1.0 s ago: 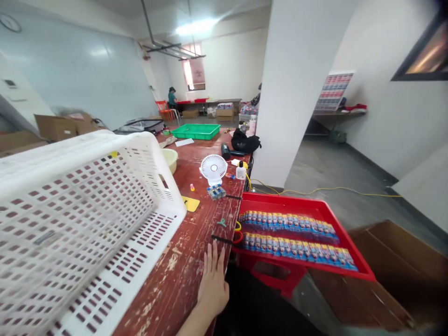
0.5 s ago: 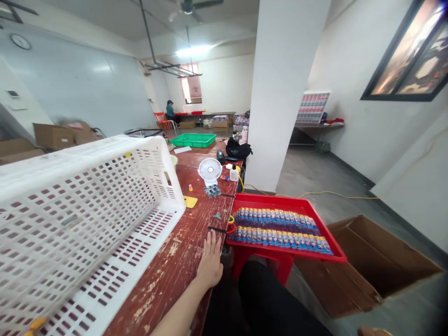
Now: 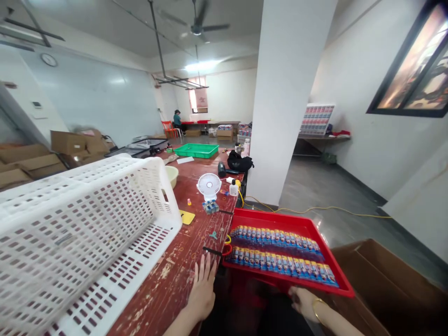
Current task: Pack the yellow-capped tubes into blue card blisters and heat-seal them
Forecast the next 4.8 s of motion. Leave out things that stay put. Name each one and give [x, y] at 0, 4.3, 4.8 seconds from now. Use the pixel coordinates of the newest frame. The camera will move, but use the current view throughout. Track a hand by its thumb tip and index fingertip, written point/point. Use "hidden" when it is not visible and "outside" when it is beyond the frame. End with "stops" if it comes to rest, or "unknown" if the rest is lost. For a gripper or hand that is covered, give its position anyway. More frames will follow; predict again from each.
left hand: [204, 296]/[216, 262] [239, 282]/[248, 275] [253, 294]/[259, 292]

